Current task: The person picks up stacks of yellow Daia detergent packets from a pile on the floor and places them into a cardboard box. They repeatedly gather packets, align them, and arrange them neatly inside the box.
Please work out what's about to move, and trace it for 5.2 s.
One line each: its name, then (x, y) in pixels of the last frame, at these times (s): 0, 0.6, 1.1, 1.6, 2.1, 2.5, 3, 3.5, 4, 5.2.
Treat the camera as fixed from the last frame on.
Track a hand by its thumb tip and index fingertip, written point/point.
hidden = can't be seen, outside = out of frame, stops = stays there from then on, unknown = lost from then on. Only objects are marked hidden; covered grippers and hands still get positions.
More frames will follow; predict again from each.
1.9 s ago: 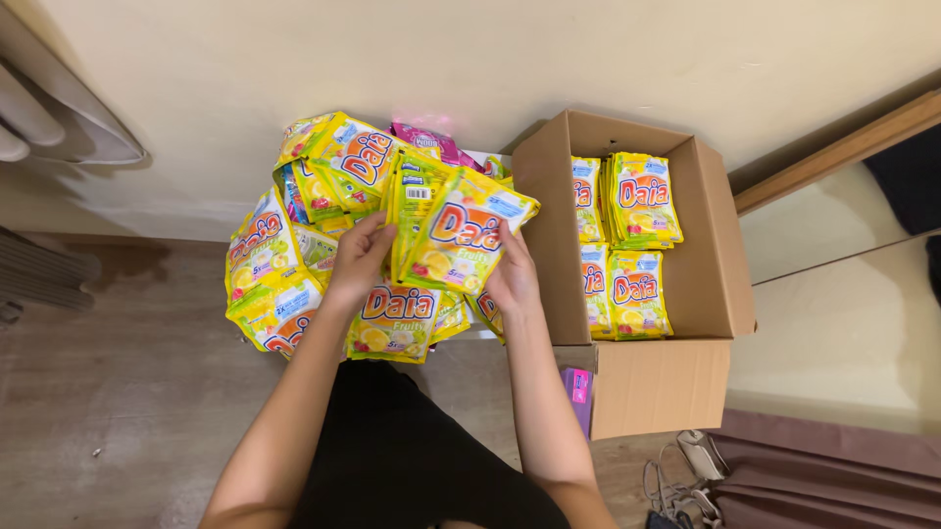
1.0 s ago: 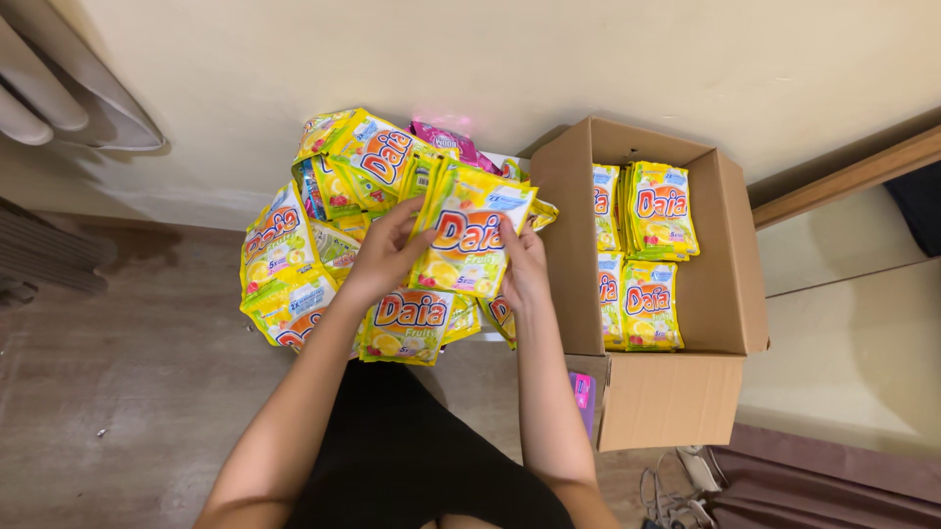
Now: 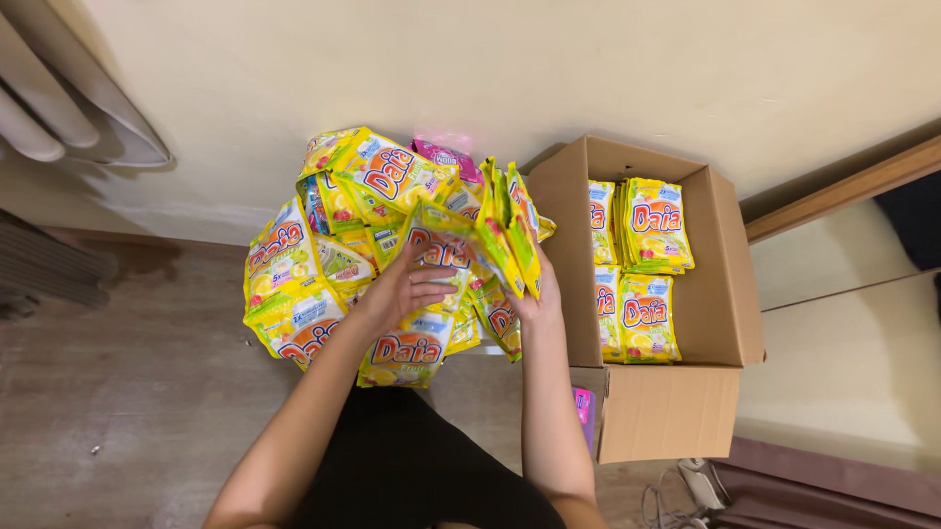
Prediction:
yellow Daia detergent sachet strip: (497, 235) (472, 269) (470, 279) (496, 268) (537, 186) (483, 205) (467, 230) (502, 210) (461, 254) (459, 272)
left hand: (405, 243)/(435, 244) (428, 242)/(443, 225) (458, 274)/(443, 222) (449, 243)/(460, 221) (431, 260)/(436, 242) (433, 267)/(443, 245) (437, 278)/(453, 254) (393, 233)/(413, 294) (394, 236)/(438, 228) (432, 227)/(435, 203)
right hand: (532, 234)/(511, 224) (510, 264)/(491, 258) (493, 269)/(497, 247) (544, 224)/(504, 225) (571, 156)/(529, 147) (542, 170)/(509, 158) (505, 204)/(469, 204) (560, 175)/(512, 164) (487, 223)/(480, 219) (477, 250)/(453, 234)

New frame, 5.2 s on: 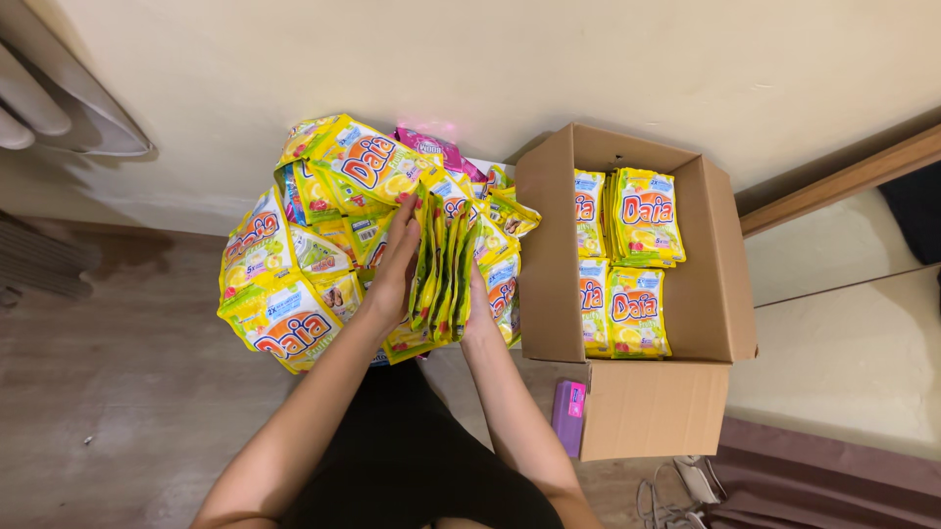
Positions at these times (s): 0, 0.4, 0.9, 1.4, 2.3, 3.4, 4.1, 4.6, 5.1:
left hand: (412, 223)/(418, 197) (409, 224)/(422, 196) (423, 251)/(398, 191) (411, 246)/(401, 198) (405, 251)/(437, 257) (417, 236)/(445, 229) (424, 261)/(417, 215) (410, 290)/(410, 227) (409, 296)/(408, 223)
right hand: (464, 245)/(441, 229) (465, 239)/(440, 219) (510, 233)/(476, 223) (500, 240)/(484, 229) (479, 248)/(475, 226) (486, 257)/(468, 242) (454, 285)/(461, 262) (450, 293)/(463, 262) (454, 301)/(472, 254)

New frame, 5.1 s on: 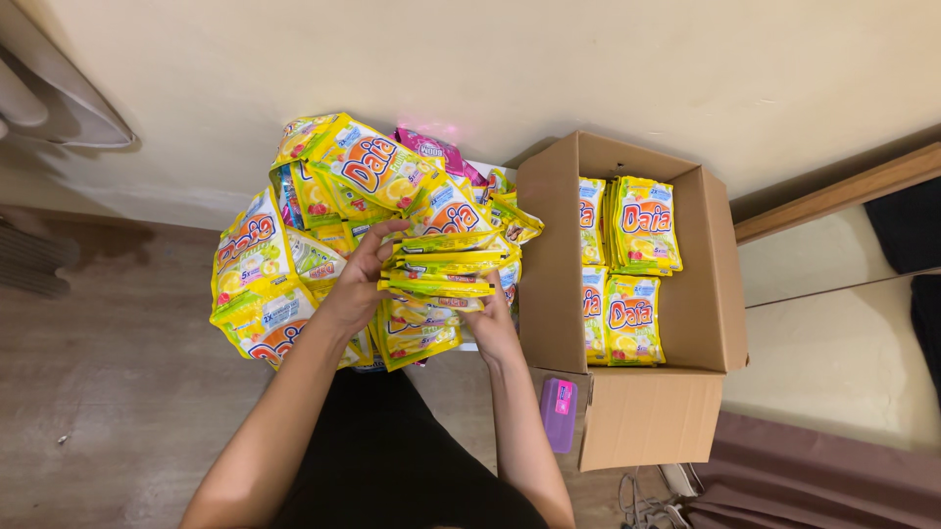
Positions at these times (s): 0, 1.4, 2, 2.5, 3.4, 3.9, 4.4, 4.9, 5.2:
yellow Daia detergent sachet strip: (441, 270) (420, 277) (430, 260) (434, 260) (427, 251) (442, 276) (426, 264) (500, 267) (604, 243)
left hand: (410, 300)/(408, 225) (398, 238)/(402, 233) (396, 244)/(415, 240) (397, 240)/(425, 241) (402, 289)/(399, 235) (400, 268)/(421, 228) (399, 260)/(393, 220) (464, 247)/(478, 229) (580, 220)/(590, 211)
right hand: (452, 303)/(470, 256) (472, 285)/(481, 250) (452, 290)/(458, 255) (456, 273)/(459, 250) (468, 282)/(460, 257) (486, 272)/(456, 253) (488, 271)/(465, 253) (515, 275)/(520, 253) (634, 256)/(619, 241)

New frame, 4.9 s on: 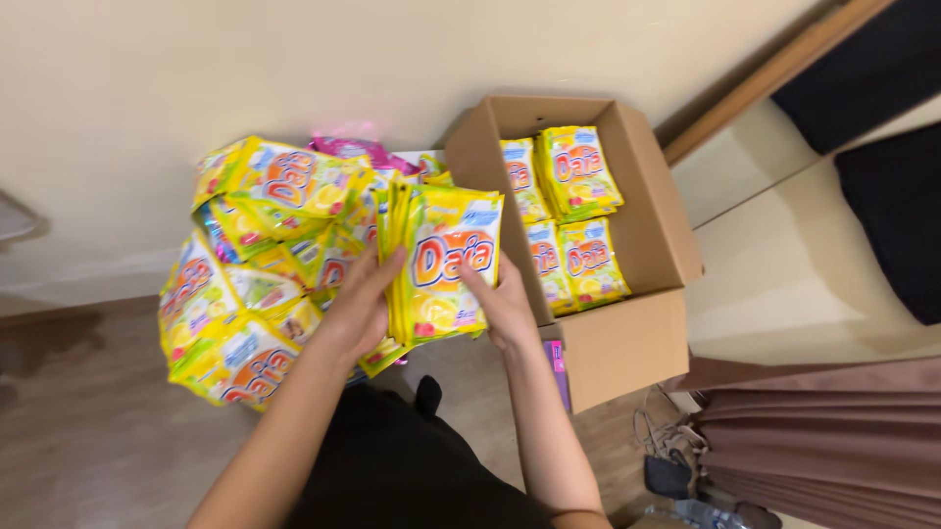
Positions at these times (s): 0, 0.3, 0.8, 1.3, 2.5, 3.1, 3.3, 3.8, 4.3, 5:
yellow Daia detergent sachet strip: (444, 262) (536, 214) (580, 197) (587, 203) (583, 197) (592, 208) (597, 208) (591, 197) stops
left hand: (401, 251)/(412, 230) (504, 197)/(514, 187) (545, 185)/(545, 172) (554, 181)/(561, 172) (565, 219)/(552, 171) (581, 196)/(569, 166) (587, 190)/(580, 169) (580, 170)/(579, 171) (563, 177)/(545, 166) (559, 176)/(541, 168)
right hand: (461, 265)/(462, 243) (568, 218)/(552, 208) (609, 200)/(597, 189) (609, 207)/(599, 192) (596, 220)/(595, 195) (608, 209)/(603, 194) (615, 207)/(608, 191) (634, 197)/(600, 198) (674, 199)/(620, 169) (655, 204)/(618, 182)

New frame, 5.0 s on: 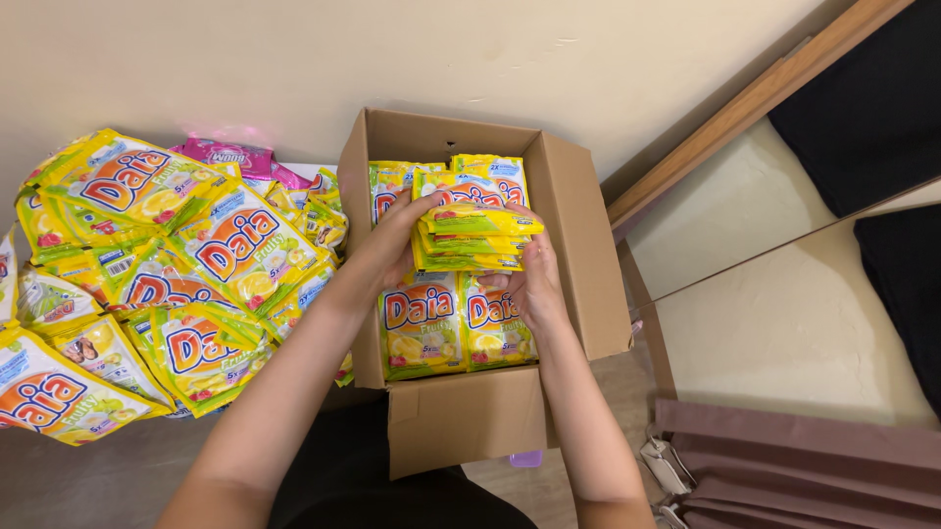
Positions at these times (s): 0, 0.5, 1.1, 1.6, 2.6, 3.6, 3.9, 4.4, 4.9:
yellow Daia detergent sachet strip: (470, 226) (467, 211) (455, 201) (444, 218) (471, 237) (433, 190) (430, 196) (423, 198) (418, 194)
left hand: (437, 196)/(436, 185) (430, 199)/(420, 163) (438, 195)/(429, 168) (401, 177)/(444, 181) (421, 192)/(442, 183) (418, 186)/(384, 144) (425, 185)/(376, 156) (424, 178)/(417, 134) (426, 237)/(446, 191)
right hand: (533, 243)/(511, 209) (542, 235)/(508, 211) (494, 263)/(532, 195) (462, 315)/(513, 232) (512, 205)/(464, 210) (456, 175)/(440, 172) (448, 191)/(444, 168) (439, 189)/(462, 159) (518, 269)/(490, 207)

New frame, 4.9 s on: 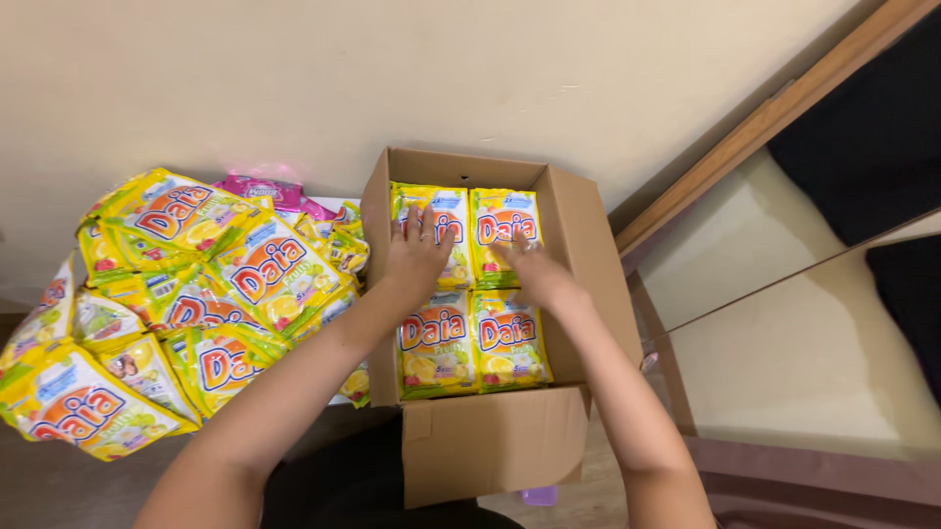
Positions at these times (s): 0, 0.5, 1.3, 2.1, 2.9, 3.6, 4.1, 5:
yellow Daia detergent sachet strip: (169, 213) (169, 213) (169, 213) (164, 228) (79, 158) (186, 241) (218, 298) (233, 310)
left hand: (431, 269)/(451, 226) (432, 265)/(444, 227) (186, 307)/(143, 252) (157, 331)/(136, 295) (38, 281)/(91, 256) outside (59, 166)/(103, 154) (132, 298)/(172, 259)
right hand: (519, 302)/(493, 242) (513, 276)/(488, 232) (237, 283)/(215, 228) (196, 243)/(202, 241) (4, 42)/(4, 21) (71, 218)/(96, 134) (232, 342)/(263, 299) (170, 246)/(189, 205)

